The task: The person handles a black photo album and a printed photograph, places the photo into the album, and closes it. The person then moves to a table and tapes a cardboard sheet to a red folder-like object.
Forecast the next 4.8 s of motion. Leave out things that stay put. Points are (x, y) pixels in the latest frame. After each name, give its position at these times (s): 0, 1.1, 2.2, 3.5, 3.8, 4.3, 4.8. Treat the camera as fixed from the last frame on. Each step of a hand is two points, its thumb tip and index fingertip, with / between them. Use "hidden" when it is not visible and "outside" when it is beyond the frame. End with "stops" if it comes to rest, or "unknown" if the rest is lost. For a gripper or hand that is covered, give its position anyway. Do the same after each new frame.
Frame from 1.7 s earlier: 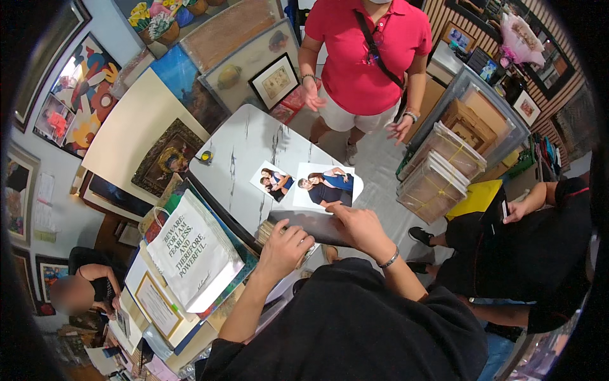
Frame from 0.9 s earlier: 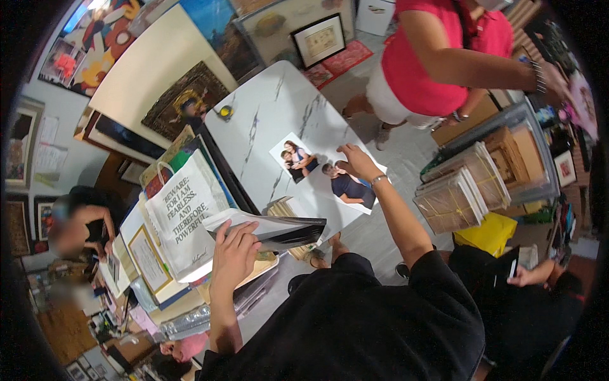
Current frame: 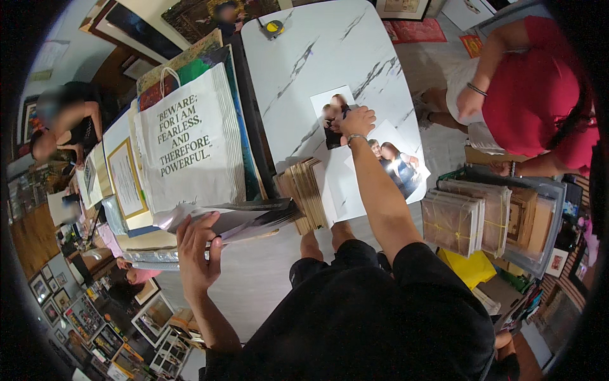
large black photo envelope: (238, 219) (212, 306) outside (274, 255) (277, 260) (292, 284) (291, 284)
small photo of an embracing couple: (334, 118) (376, 148) (276, 366) (380, 300) hidden hidden hidden
left hand: (218, 236)/(212, 240) (227, 275)/(216, 269) (250, 308)/(237, 309) (257, 225)/(258, 204) (263, 224)/(261, 201) (279, 238)/(281, 213) (289, 246)/(293, 225)
right hand: (346, 116)/(361, 113) (402, 152)/(402, 142) (323, 314)/(319, 311) (384, 252)/(392, 244) (388, 264)/(394, 258) (373, 266)/(362, 252) (370, 247)/(349, 214)

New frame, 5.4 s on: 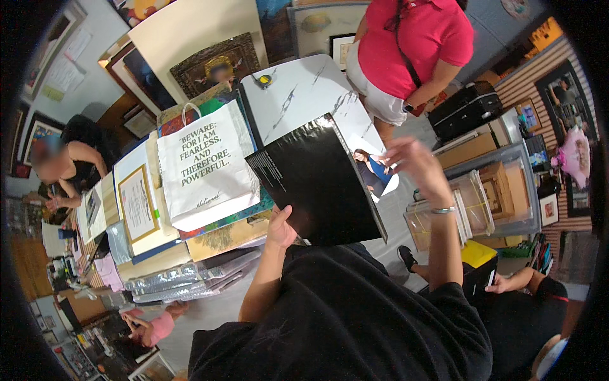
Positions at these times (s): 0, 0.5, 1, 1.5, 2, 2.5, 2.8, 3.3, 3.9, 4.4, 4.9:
large black photo envelope: (317, 183) (331, 194) (296, 123) (285, 135) stops
small black photo envelope with white label: (481, 276) (481, 276) (481, 276) (481, 276) (481, 276) (481, 276) (481, 276) (481, 280) (421, 232) (399, 258) (370, 254)
large photo of a couple in blue: (372, 170) (372, 170) (365, 164) (362, 167) (381, 164) (380, 201) (355, 198) (329, 213) (406, 189) (396, 214) (375, 204)
left hand: (291, 207)/(292, 189) (304, 216)/(305, 202) (281, 147)/(275, 138) (268, 150)/(262, 148) (311, 158)/(315, 167) (352, 194)/(354, 179) (316, 191)/(321, 182) (296, 199)/(289, 177) (365, 233)/(365, 219) (336, 230)/(333, 236) (325, 230)/(320, 229)
right hand: (413, 141)/(392, 144) (363, 193)/(360, 196) (382, 184)/(382, 186) (369, 197)/(373, 203) (373, 180)/(376, 179) (368, 233)/(367, 230) (439, 286)/(434, 280) (464, 273)/(463, 275) (387, 238)/(388, 232) (407, 255)/(428, 224) (380, 242)/(385, 219)

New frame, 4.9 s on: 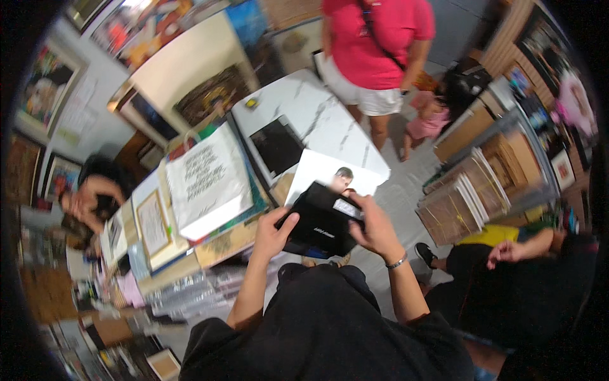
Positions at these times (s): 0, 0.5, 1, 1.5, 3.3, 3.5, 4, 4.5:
small black photo envelope with white label: (324, 221) (345, 192) (307, 178) (277, 173) (273, 199) (276, 196) (268, 199) (249, 204)
large photo of a couple in blue: (331, 179) (206, 183) (204, 184) stops
left hand: (296, 213)/(295, 215) (186, 197)/(185, 188) (203, 186)/(198, 183) (280, 182)/(279, 172) (239, 204)/(271, 181) (231, 200)/(279, 178) (229, 206)/(271, 183) (259, 227)/(257, 214)
right hand: (355, 222)/(354, 197) (365, 192)/(364, 190) (347, 193)/(348, 188) (309, 192)/(312, 192) (282, 240)/(287, 219) (281, 239)/(281, 220) (280, 236)/(275, 217) (294, 213)/(299, 209)

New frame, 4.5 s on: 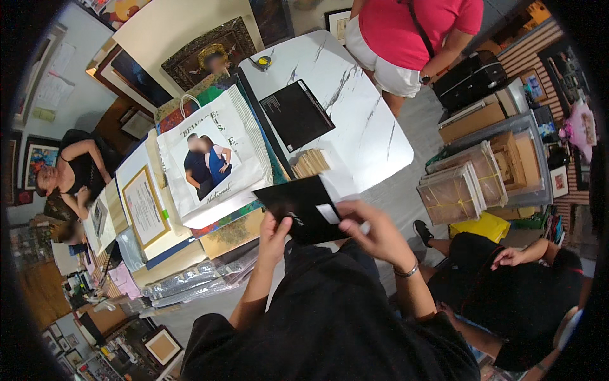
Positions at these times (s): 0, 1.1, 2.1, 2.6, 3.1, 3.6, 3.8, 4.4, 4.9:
large black photo envelope: (297, 114) (323, 93) (326, 120) (280, 170) (277, 233) (323, 186) (347, 190) (352, 135) (303, 115)
small black photo envelope with white label: (301, 210) (296, 229) (308, 248) (292, 260) (287, 277) (300, 271) (310, 271) (328, 194) (298, 152)
left hand: (289, 220)/(285, 204) (283, 189)/(295, 191) (313, 177)/(311, 168) (277, 197)/(275, 193) (266, 215)/(263, 206) (299, 216)/(298, 211) (312, 219)/(311, 217) (333, 154)/(328, 163) (292, 129)/(290, 135)
right hand: (351, 217)/(353, 209) (351, 94)/(350, 93) (415, 130)/(416, 115) (359, 197)/(375, 177) (351, 253)/(334, 241) (366, 212)/(350, 186) (369, 218)/(355, 197) (419, 128)/(420, 131) (428, 132)/(425, 125)

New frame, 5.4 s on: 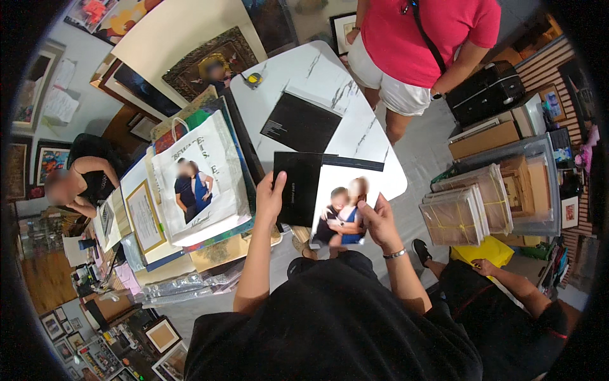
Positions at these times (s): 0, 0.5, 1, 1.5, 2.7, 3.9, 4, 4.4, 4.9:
small black photo envelope with white label: (297, 189) (262, 232) (254, 240) (245, 243) (255, 271) (248, 264) (250, 264) (257, 260) (263, 254)
small photo of an embracing couple: (346, 203) (347, 189) (342, 195) (322, 227) (311, 251) (307, 242) stops
left hand: (284, 172)/(286, 175) (226, 231)/(228, 212) (217, 240)/(217, 219) (212, 243)/(212, 223) (219, 265)/(228, 247) (211, 261)/(229, 242) (211, 262)/(229, 242) (217, 258)/(234, 239) (223, 252)/(243, 232)
right hand: (363, 201)/(363, 186) (364, 198)/(372, 177) (359, 206)/(367, 182) (335, 228)/(337, 204) (322, 247)/(319, 220) (318, 234)/(316, 217) stops

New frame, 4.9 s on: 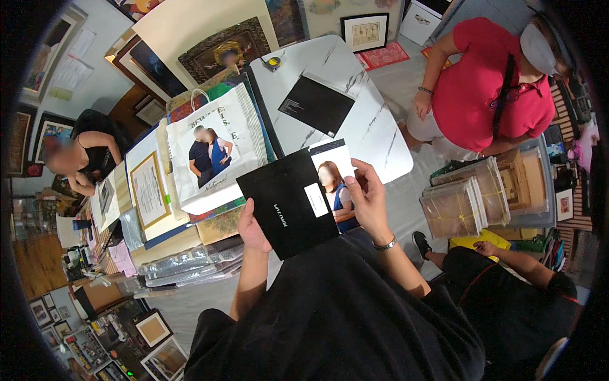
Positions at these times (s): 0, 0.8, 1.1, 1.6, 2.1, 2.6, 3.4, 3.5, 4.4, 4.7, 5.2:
small black photo envelope with white label: (289, 203) (288, 200) (290, 197) (293, 202) (290, 201) (288, 199) (276, 216) (275, 222) (359, 162) (344, 135) (344, 135)
small photo of an embracing couple: (336, 188) (330, 173) (329, 168) hidden hidden hidden hidden hidden hidden hidden hidden
left hand: (248, 199)/(270, 180) (254, 196)/(284, 178) (257, 196)/(285, 177) (271, 201)/(293, 184) (266, 199)/(286, 182) (262, 199)/(282, 182) (258, 209)/(274, 194) (264, 210)/(273, 198) (228, 186)/(223, 185) (194, 173)/(187, 181) (194, 172)/(192, 179)
right hand: (348, 178)/(348, 165) (340, 202)/(353, 179) (340, 200)/(352, 180) (330, 207)/(343, 184) (344, 212)/(346, 199) (346, 207)/(346, 203) (353, 188)/(349, 185) (341, 192)/(332, 186) (371, 162)/(376, 159) (322, 140)/(324, 132) (219, 145)/(233, 142)

